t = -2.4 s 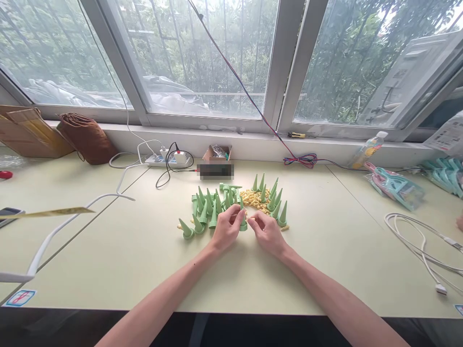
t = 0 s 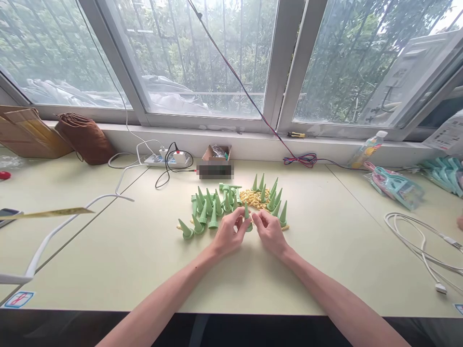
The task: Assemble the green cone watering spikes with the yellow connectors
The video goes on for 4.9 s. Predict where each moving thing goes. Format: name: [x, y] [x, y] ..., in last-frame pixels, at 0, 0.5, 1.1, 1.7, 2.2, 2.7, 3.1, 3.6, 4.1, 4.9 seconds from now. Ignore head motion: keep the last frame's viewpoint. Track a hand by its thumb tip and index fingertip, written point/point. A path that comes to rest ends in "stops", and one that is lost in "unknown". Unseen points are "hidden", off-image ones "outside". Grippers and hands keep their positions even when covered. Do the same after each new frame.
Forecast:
right hand: [253, 215]/[260, 227] [255, 213]/[261, 227] [251, 217]/[251, 219] [253, 214]/[259, 226] [254, 214]/[260, 228] [252, 216]/[252, 220] [251, 217]/[251, 221] [254, 214]/[260, 226] [255, 213]/[264, 229] [251, 217]/[253, 226]

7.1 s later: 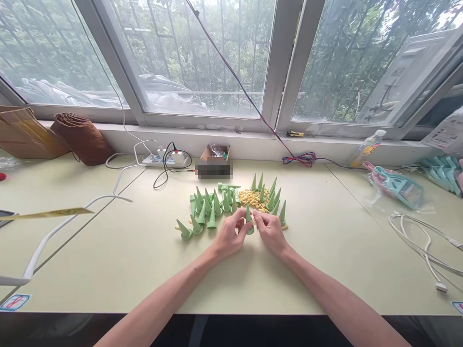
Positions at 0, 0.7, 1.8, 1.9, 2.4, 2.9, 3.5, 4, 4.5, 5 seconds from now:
left hand: [253, 222]/[252, 218] [248, 213]/[248, 211] [247, 212]/[246, 211] [246, 211]/[246, 210] [246, 211]/[248, 207] [251, 222]/[253, 215] [251, 218]/[252, 212] [248, 214]/[248, 209] [249, 214]/[248, 210] [249, 219]/[251, 212]
right hand: [255, 212]/[262, 229] [251, 217]/[251, 224] [249, 220]/[248, 216] [248, 221]/[247, 215] [250, 219]/[249, 216] [254, 214]/[261, 227] [253, 214]/[251, 216] [249, 218]/[245, 215] [250, 217]/[250, 224] [252, 214]/[255, 229]

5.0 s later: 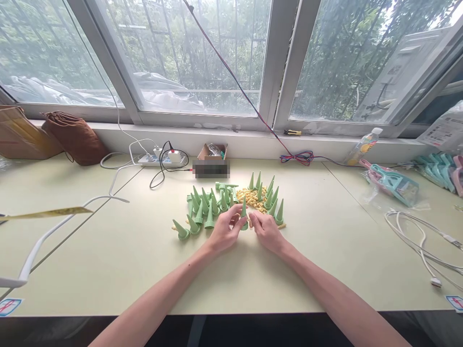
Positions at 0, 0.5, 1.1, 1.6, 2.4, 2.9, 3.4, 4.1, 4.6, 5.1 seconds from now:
left hand: [247, 218]/[249, 211] [244, 210]/[244, 206] [249, 216]/[249, 211] [250, 221]/[252, 215] [246, 212]/[245, 209] [245, 213]/[246, 208] [246, 216]/[246, 211] [246, 214]/[246, 209] [245, 214]/[249, 207] [248, 216]/[248, 211]
right hand: [250, 213]/[253, 228] [248, 219]/[245, 214] [250, 216]/[254, 224] [253, 214]/[262, 228] [250, 215]/[248, 212] [251, 216]/[248, 218] [251, 215]/[252, 225] [250, 211]/[254, 225] [249, 216]/[255, 225] [250, 213]/[258, 227]

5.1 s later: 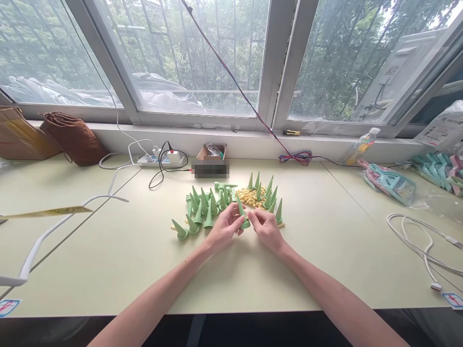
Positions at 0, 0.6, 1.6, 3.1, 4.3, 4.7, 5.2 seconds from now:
green cone watering spike: [243, 216] [246, 216] [242, 215] [243, 214] [246, 228] stops
small yellow connector: [248, 218] [251, 218] [247, 218] [248, 218] [252, 232] stops
right hand: [248, 213]/[257, 227] [250, 211]/[259, 228] [248, 217]/[252, 225] [248, 214]/[252, 222] [255, 211]/[252, 215] [253, 216]/[250, 216] [254, 217]/[251, 221]

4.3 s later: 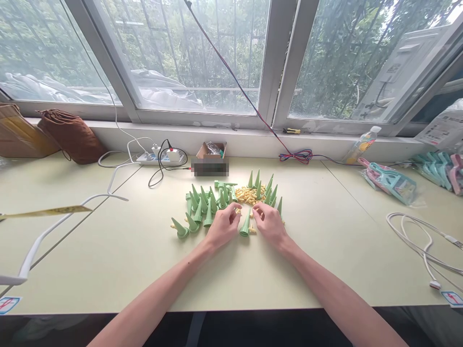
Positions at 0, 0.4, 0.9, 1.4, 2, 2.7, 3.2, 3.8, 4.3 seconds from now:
left hand: [241, 214]/[243, 211] [238, 214]/[245, 213] [239, 216]/[247, 214] [240, 215]/[246, 214] [245, 216]/[249, 213] [244, 214]/[244, 216] [243, 212]/[242, 217] [243, 215]/[242, 219] [252, 223]/[250, 224]

